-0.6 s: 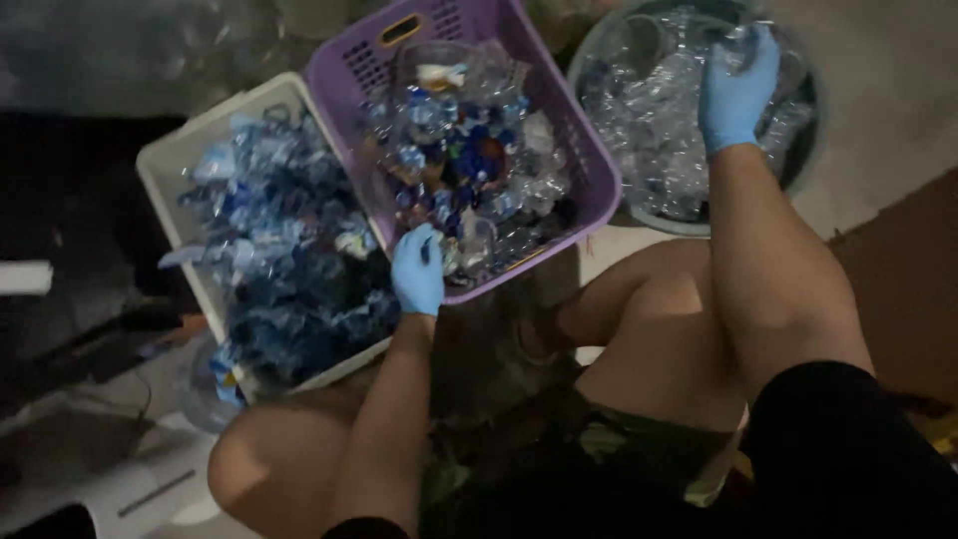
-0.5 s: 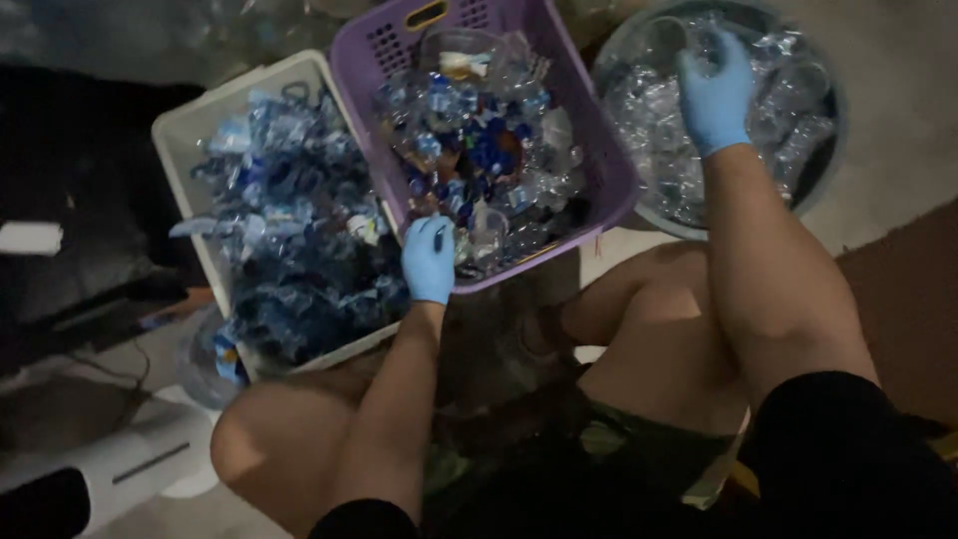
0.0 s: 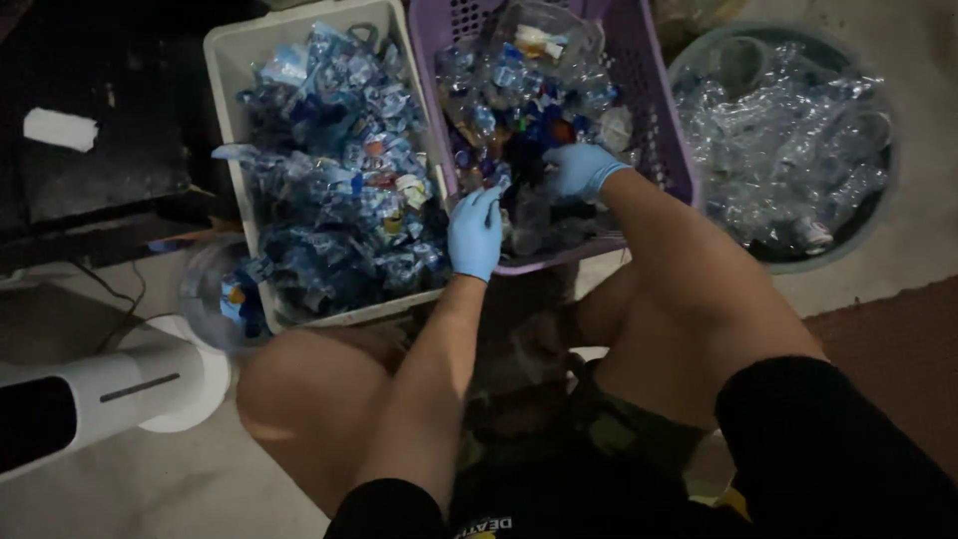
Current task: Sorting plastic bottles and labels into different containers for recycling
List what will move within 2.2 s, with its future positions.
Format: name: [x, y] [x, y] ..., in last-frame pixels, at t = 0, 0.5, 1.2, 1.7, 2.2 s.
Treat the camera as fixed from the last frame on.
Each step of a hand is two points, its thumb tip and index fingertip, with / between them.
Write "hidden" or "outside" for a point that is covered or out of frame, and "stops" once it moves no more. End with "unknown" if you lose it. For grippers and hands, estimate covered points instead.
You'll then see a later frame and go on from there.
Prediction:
crumpled clear plastic bottle with blue label: hidden hidden [517, 141] [519, 141] [516, 112]
right hand: [544, 183]/[549, 167] [560, 181]/[565, 181] [512, 151]/[523, 142] [523, 143]/[522, 129] [525, 131]/[515, 109]

